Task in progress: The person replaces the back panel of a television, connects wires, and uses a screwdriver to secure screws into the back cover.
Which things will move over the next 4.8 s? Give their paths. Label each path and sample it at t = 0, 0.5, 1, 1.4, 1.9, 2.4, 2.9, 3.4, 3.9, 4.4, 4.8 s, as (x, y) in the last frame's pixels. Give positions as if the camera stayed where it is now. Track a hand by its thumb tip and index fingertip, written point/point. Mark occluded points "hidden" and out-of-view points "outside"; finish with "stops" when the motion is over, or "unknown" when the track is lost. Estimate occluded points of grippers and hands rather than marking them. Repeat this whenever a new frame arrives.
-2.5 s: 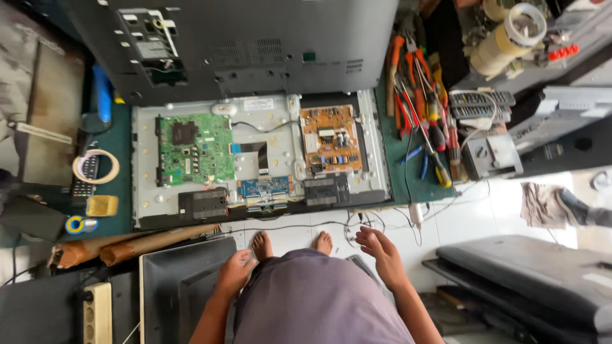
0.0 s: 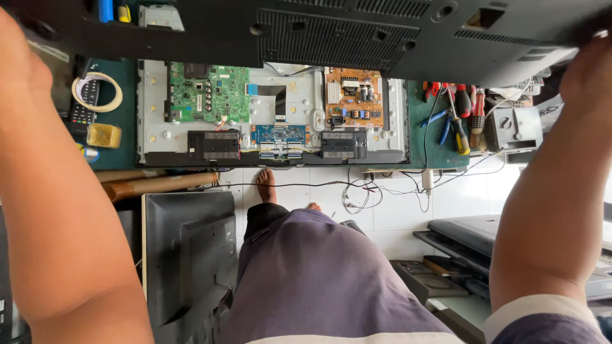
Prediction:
black television back panel: (320, 24) (542, 4) (291, 43) (299, 83) (289, 91) (283, 91) (269, 90) (270, 87) (276, 87) (284, 89) (284, 91)
right hand: outside outside/(611, 9) (533, 44)/(534, 59) (432, 104)/(445, 109) (414, 102)/(424, 110) (410, 107)/(419, 111) (402, 107)/(415, 109) (404, 107)/(415, 109) (399, 106)/(414, 109) (404, 115)/(416, 119) (403, 115)/(416, 122)

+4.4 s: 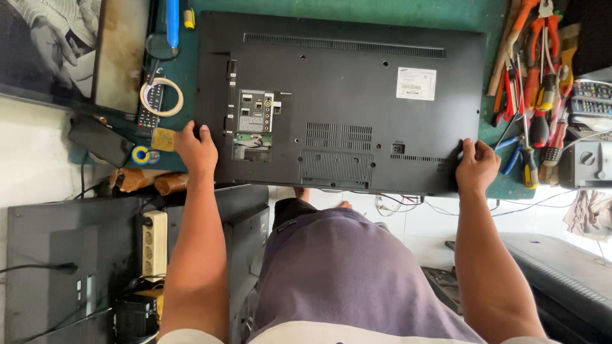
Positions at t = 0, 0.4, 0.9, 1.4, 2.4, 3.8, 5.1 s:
left hand: (203, 126)/(191, 122) (207, 120)/(192, 119) (208, 122)/(192, 120) (215, 129)/(205, 122) (255, 148)/(251, 147) (159, 156)/(134, 144) (244, 149)/(242, 154)
right hand: (466, 138)/(480, 142) (466, 138)/(478, 145) (464, 140)/(481, 145) (467, 147)/(491, 148) (465, 204)/(473, 201) unknown

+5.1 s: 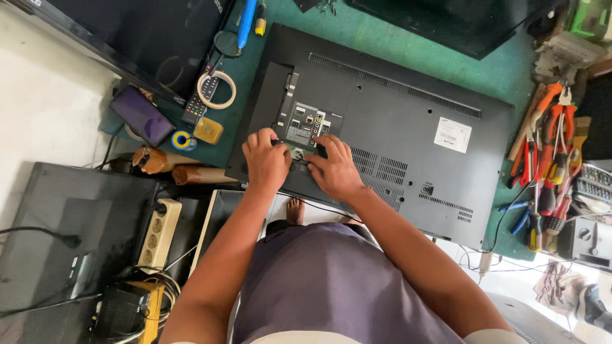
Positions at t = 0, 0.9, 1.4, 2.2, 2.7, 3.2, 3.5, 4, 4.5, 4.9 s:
left hand: (286, 156)/(285, 160) (293, 159)/(289, 157) (291, 157)/(289, 157) (288, 158)/(275, 127) (291, 155)/(279, 132) (295, 161)/(280, 130) (293, 158)/(278, 130) (297, 156)/(285, 128) (275, 153)/(247, 135) (271, 152)/(238, 131)
right hand: (311, 169)/(308, 162) (310, 168)/(308, 161) (323, 168)/(318, 158) (463, 202)/(496, 198) (464, 201)/(496, 198) (463, 201)/(494, 199) (464, 202)/(494, 198) (468, 205)/(500, 202) (451, 212)/(484, 204) (454, 220)/(486, 210)

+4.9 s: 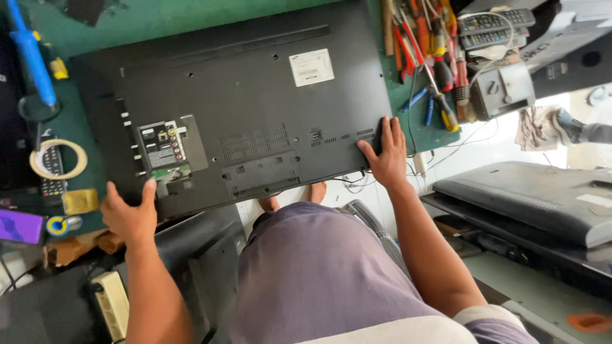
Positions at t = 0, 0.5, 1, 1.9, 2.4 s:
gray plastic stool: (375, 229) (375, 229) (375, 229) (375, 229) (396, 244)
left hand: (151, 185)/(107, 185) (143, 186)/(114, 187) (148, 167)/(111, 164) (142, 222)/(155, 227) (152, 220)/(164, 209)
right hand: (361, 147)/(387, 121) (362, 146)/(394, 119) (354, 128)/(377, 101) (394, 159)/(401, 146) (403, 236)/(405, 234)

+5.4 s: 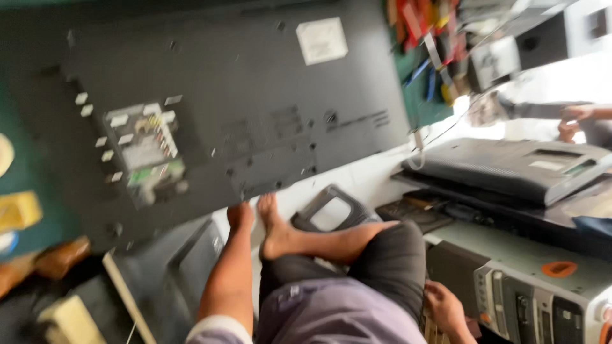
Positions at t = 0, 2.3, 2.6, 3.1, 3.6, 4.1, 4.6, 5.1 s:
spliced gray and black power cord: hidden (282, 249) (353, 282) (366, 243) (362, 209) (362, 182) (357, 174) (358, 175)
left hand: (250, 207)/(250, 206) (258, 259)/(262, 249) (310, 305)/(323, 307) (306, 285)/(318, 267) (305, 247)/(309, 232) (290, 255)/(288, 242) (321, 234)/(314, 221) (321, 227)/(313, 214)

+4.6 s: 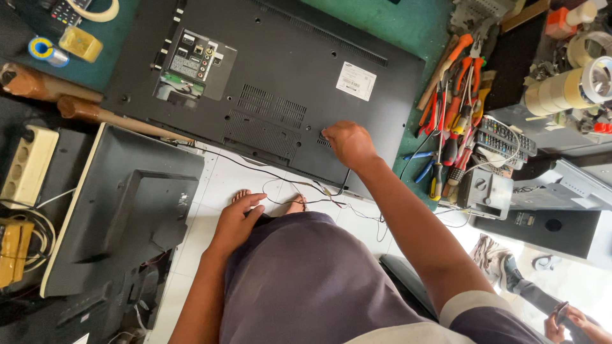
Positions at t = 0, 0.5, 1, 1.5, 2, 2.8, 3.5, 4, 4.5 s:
spliced gray and black power cord: (327, 194) (326, 194) (322, 191) (316, 193) (318, 203) (304, 104) (296, 211) (261, 213) (287, 206)
left hand: (264, 213)/(267, 200) (268, 208)/(270, 196) (262, 185)/(262, 180) (318, 219)/(316, 218) (274, 173)/(281, 176) (205, 11)/(211, 30) (205, 190)/(213, 190) (195, 169)/(200, 165) (195, 190)/(199, 186)
right hand: (329, 141)/(328, 142) (326, 141)/(325, 139) (324, 143)/(324, 140) (337, 239)/(347, 225) (342, 262)/(341, 252) (409, 322)/(408, 323) unknown

